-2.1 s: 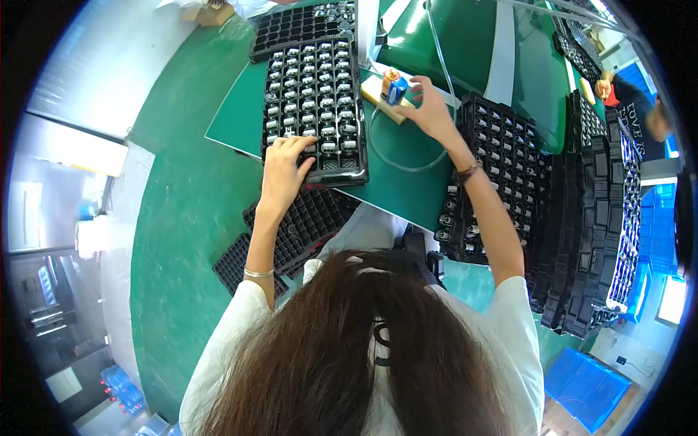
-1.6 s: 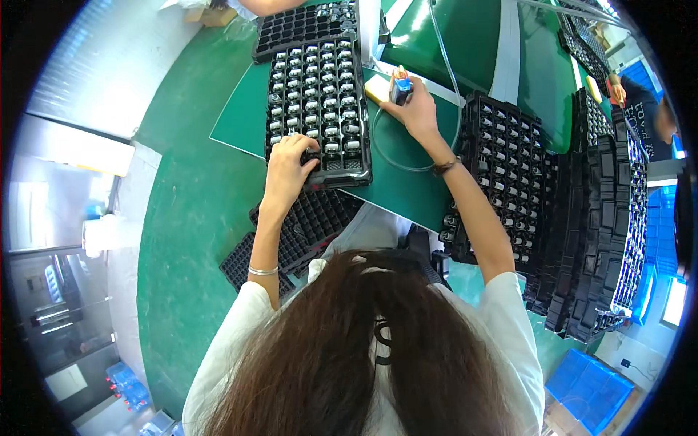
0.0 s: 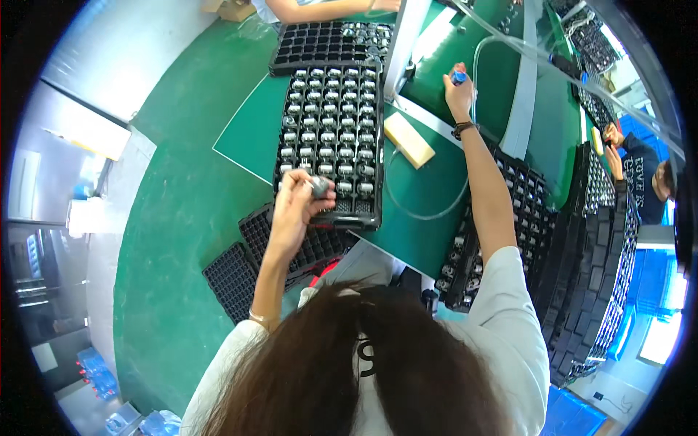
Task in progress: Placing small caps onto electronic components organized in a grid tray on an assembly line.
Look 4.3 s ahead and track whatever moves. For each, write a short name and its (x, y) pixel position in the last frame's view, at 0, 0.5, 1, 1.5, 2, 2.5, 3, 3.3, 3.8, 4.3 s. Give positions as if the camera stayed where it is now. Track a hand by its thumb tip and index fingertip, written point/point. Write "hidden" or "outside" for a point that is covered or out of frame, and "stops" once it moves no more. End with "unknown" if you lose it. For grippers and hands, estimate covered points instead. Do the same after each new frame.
blue battery tester with taped bulb: (458, 75) (430, 84) (455, 206) (459, 233) (436, 220) (420, 125) (413, 127) (414, 119) (503, 92) (507, 104)
small grey metal component: (318, 187) (342, 184) (410, 212) (422, 227) (405, 222) hidden hidden hidden hidden hidden
small grey metal component: (305, 167) (305, 167) (305, 167) (305, 167) (305, 167) (305, 167) (294, 189) (301, 187) (360, 205) (396, 193)
left hand: (305, 183)/(308, 182) (333, 183)/(345, 170) (410, 216)/(413, 205) (423, 232)/(422, 223) (408, 232)/(407, 214) (299, 203)/(299, 190) (293, 189)/(295, 180) (296, 186)/(301, 167) (354, 201)/(361, 186) (389, 192)/(395, 179)
right hand: (438, 77)/(449, 77) (420, 75)/(422, 79) (452, 195)/(440, 180) (453, 228)/(446, 207) (422, 219)/(417, 205) (400, 131)/(413, 125) (409, 159)/(426, 129) (395, 131)/(407, 119) (491, 88)/(500, 93) (513, 91)/(509, 95)

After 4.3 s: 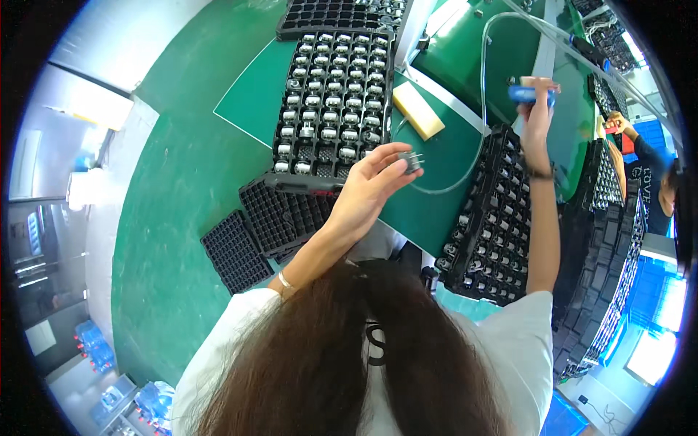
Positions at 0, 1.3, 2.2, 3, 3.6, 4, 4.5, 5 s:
blue battery tester with taped bulb: (532, 93) (440, 102) (436, 99) (536, 94) (569, 152) (537, 99) (513, 72) (536, 152)
small grey metal component: (303, 168) hidden (296, 168) (344, 171) (440, 188) (423, 207) (422, 192) (445, 171)
left hand: (401, 162)/(409, 149) (306, 166)/(306, 153) (302, 175)/(302, 164) (322, 161)/(347, 157) (432, 184)/(443, 165) (415, 202)/(429, 194) (413, 189)/(423, 176) (437, 170)/(448, 156)
right hand: (540, 80)/(534, 84) (423, 103)/(437, 99) (418, 113)/(438, 85) (528, 85)/(533, 87) (571, 136)/(568, 128) (528, 105)/(539, 95) (504, 75)/(515, 68) (564, 123)/(542, 109)

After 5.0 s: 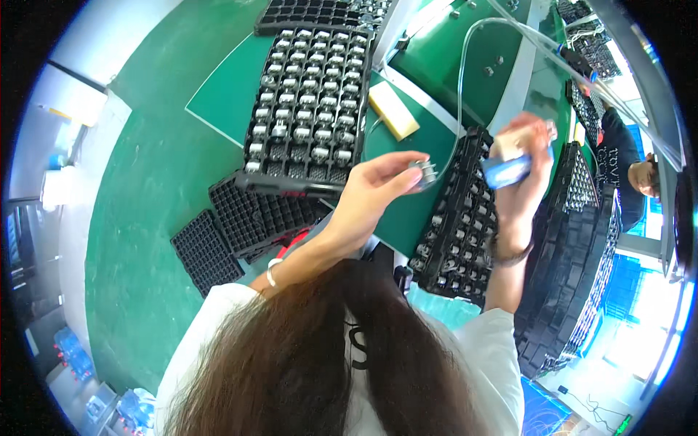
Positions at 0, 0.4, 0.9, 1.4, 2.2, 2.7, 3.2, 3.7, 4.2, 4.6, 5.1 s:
blue battery tester with taped bulb: (515, 158) (470, 227) (445, 192) (415, 97) (405, 100) (404, 101) (404, 102) (407, 105) (421, 107) (500, 92) (517, 94)
small grey metal component: (423, 174) (429, 216) (415, 190) hidden hidden hidden hidden hidden hidden hidden hidden
small grey metal component: (320, 153) (320, 153) (320, 153) (320, 153) (320, 153) (320, 153) (324, 151) (326, 163) (351, 184) (366, 189) (398, 181)
left hand: (414, 173)/(426, 159) (426, 228)/(435, 201) (404, 224)/(394, 178) outside (299, 165)/(300, 148) (320, 161)/(321, 147) (319, 155)/(321, 145) (316, 156)/(324, 149) (345, 175)/(362, 163) (361, 187)/(371, 175) (384, 176)/(395, 164)
right hand: (546, 131)/(524, 116) (486, 215)/(482, 189) (445, 174)/(445, 164) (393, 99)/(414, 88) (410, 135)/(415, 97) (406, 138)/(413, 99) (401, 133)/(412, 98) (395, 114)/(409, 94) (406, 117)/(411, 116) (491, 84)/(495, 94) (514, 83)/(509, 92)

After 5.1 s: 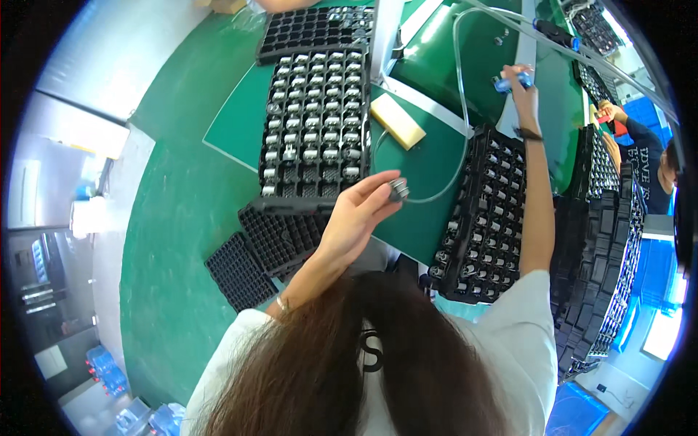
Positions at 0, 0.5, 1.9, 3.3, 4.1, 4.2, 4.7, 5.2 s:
blue battery tester with taped bulb: (515, 80) (448, 202) (407, 110) (512, 80) (427, 210) (423, 217) (428, 151) (411, 107)
small grey metal component: (398, 190) (410, 207) hidden hidden hidden hidden hidden hidden
small grey metal component: (268, 190) (268, 190) (268, 190) (268, 190) (393, 215) (391, 220) (401, 155) hidden
left hand: (384, 186)/(396, 173) (406, 211)/(411, 191) (336, 207)/(335, 183) (266, 196)/(265, 188) (393, 211)/(383, 168) (392, 214)/(381, 172) (350, 191)/(339, 164) (310, 180)/(305, 171)
right hand: (509, 69)/(507, 79) (440, 194)/(427, 180) (396, 135)/(419, 91) (501, 71)/(512, 67) (423, 198)/(408, 183) (417, 208)/(407, 192) (414, 146)/(412, 141) (403, 125)/(419, 96)

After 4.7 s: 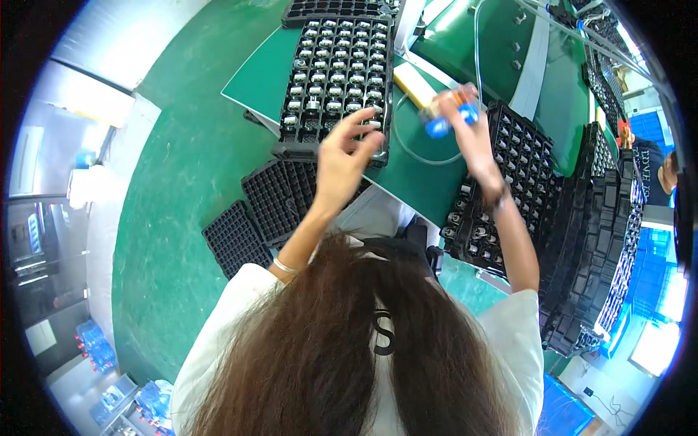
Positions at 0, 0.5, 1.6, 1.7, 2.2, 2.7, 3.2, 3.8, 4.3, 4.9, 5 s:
blue battery tester with taped bulb: (453, 112) (434, 79) (428, 78) (429, 78) (434, 71) (544, 86) (536, 70) (493, 149) (464, 147) (432, 78) (432, 79)
small grey metal component: (375, 125) (375, 125) hidden hidden (376, 123) (366, 112) (397, 115) (460, 147) (437, 147) hidden hidden
left hand: (379, 136)/(369, 113) (338, 126)/(333, 118) (372, 142)/(374, 127) (373, 142)/(375, 127) (371, 121)/(370, 120) (351, 106)/(364, 102) (386, 109)/(395, 102) (458, 144)/(463, 139) (435, 153)/(433, 134) (329, 123)/(340, 118) (320, 122)/(334, 116)
right hand: (441, 104)/(437, 103) (426, 93)/(442, 70) (417, 92)/(433, 79) (416, 94)/(432, 79) (417, 79)/(425, 76) (535, 75)/(539, 84) (531, 58)/(531, 61) (499, 143)/(480, 129) (462, 142)/(449, 134) (420, 81)/(428, 77) (418, 87)/(429, 75)

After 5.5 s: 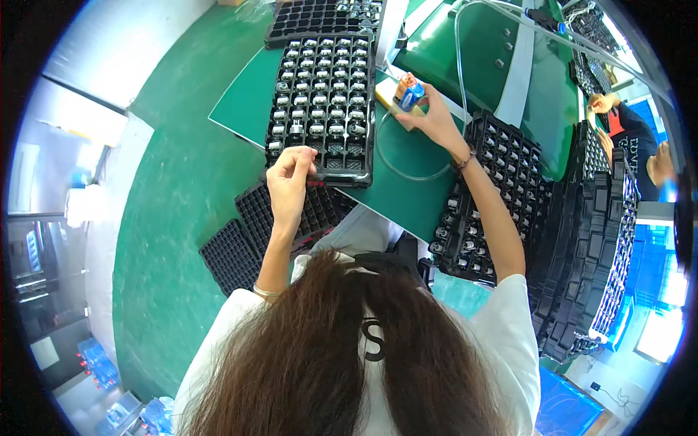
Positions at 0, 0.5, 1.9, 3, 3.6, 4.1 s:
blue battery tester with taped bulb: (409, 93) (411, 94) (516, 78) (549, 421) outside hidden
small grey metal component: (274, 145) hidden (283, 141) (82, 284) hidden hidden
left hand: (308, 152)/(314, 158) (305, 139)/(304, 124) (282, 147)/(281, 137) outside/(33, 181) unknown
right hand: (400, 117)/(416, 87) (401, 109)/(413, 81) (503, 71)/(506, 73) outside unknown

